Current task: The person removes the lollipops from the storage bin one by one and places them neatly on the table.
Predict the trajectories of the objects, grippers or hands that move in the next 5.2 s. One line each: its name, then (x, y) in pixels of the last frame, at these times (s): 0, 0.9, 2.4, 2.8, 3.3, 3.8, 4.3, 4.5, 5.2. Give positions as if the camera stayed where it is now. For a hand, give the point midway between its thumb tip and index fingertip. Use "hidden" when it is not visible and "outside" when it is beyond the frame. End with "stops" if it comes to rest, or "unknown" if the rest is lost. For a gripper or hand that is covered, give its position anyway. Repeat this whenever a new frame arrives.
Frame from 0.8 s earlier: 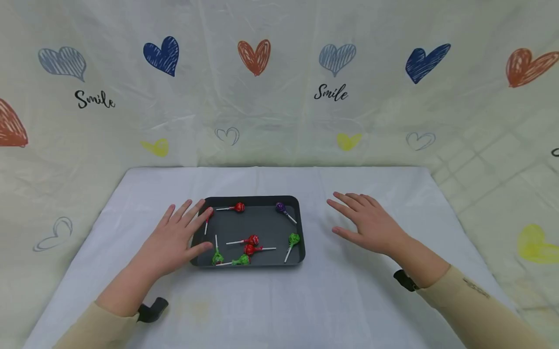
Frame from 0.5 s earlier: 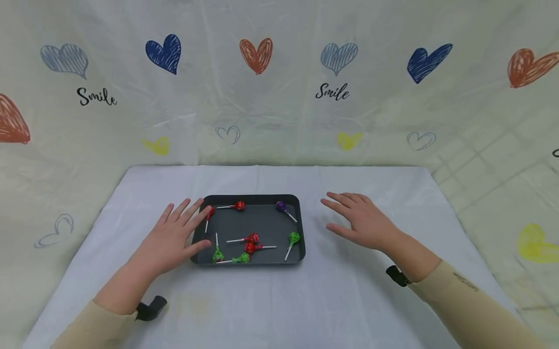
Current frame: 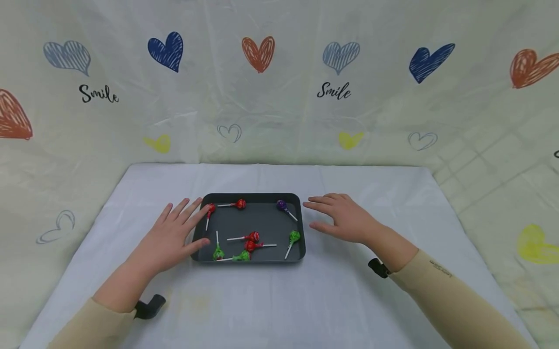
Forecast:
green lollipop: (293, 238) (292, 239) (293, 229) (309, 220) (325, 221) (326, 227) stops
right hand: (315, 216) (301, 238) (301, 230) (316, 220) (332, 222) (333, 228) (330, 225) stops

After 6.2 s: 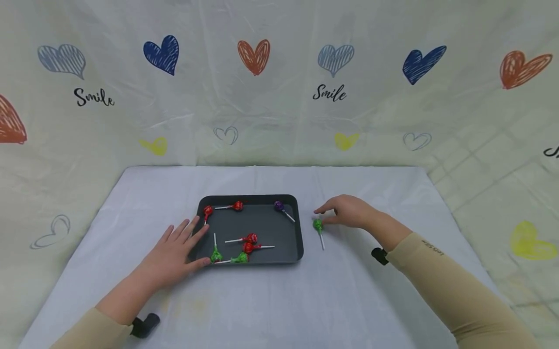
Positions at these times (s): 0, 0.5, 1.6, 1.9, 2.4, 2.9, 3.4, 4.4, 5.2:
purple lollipop: (280, 207) (280, 207) (280, 207) (280, 207) (279, 211) (276, 216) (276, 217) (313, 211) (332, 226)
right hand: (327, 220) (316, 213) (288, 206) (286, 207) (286, 212) (282, 215) (282, 217) (321, 210) (339, 224)

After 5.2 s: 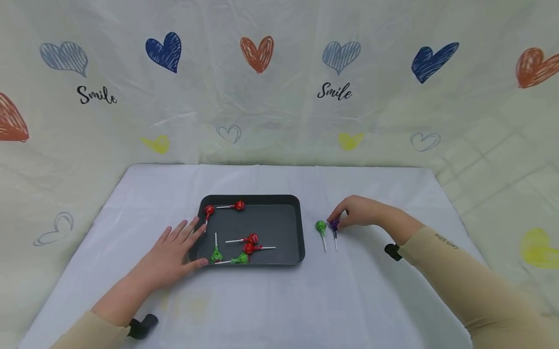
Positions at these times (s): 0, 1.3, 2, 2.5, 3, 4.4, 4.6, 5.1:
red lollipop: (251, 239) (251, 239) (251, 239) (251, 239) (250, 239) (274, 225) stops
right hand: (341, 226) (325, 214) (290, 213) (268, 226) (259, 240) (282, 224) stops

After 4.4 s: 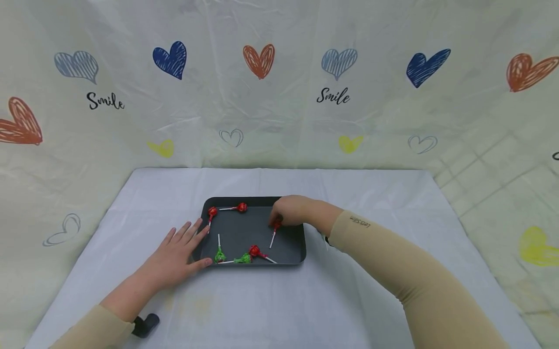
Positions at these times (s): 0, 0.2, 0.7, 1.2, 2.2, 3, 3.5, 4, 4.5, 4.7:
red lollipop: (276, 226) (275, 226) (275, 226) (277, 226) (288, 215) (346, 220) (343, 226) stops
right hand: (283, 225) (283, 225) (282, 226) (283, 225) (294, 213) (353, 220) (349, 225) (349, 223) (348, 222) (347, 218)

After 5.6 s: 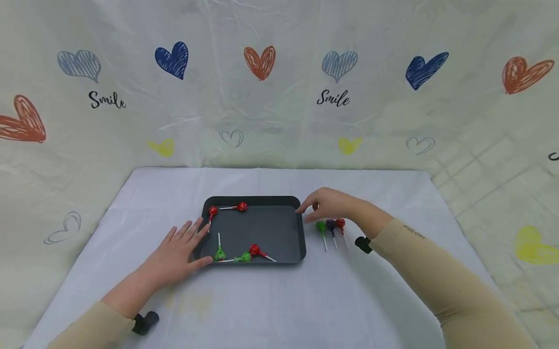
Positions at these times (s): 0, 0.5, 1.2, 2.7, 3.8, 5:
red lollipop: (257, 251) (257, 251) (257, 251) (265, 231) (346, 217) (352, 224)
right hand: (308, 219) (279, 230) (261, 248) (271, 231) (352, 217) (358, 221)

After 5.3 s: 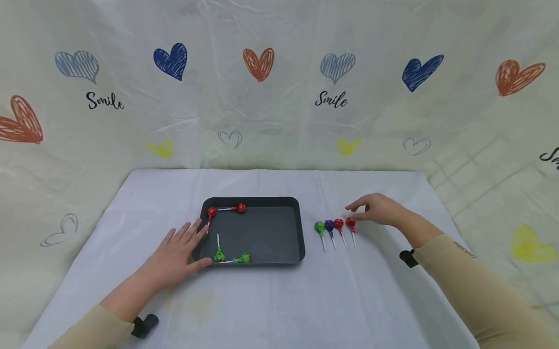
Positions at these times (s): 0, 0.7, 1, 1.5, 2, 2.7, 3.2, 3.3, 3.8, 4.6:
green lollipop: (244, 259) (244, 259) (244, 259) (244, 259) (244, 259) (244, 259) (244, 259) (244, 259) (243, 258) (256, 244)
right hand: (357, 216) (356, 222) (355, 222) (350, 212) (318, 213) (268, 239) (253, 258) (251, 259) (251, 261) (265, 246)

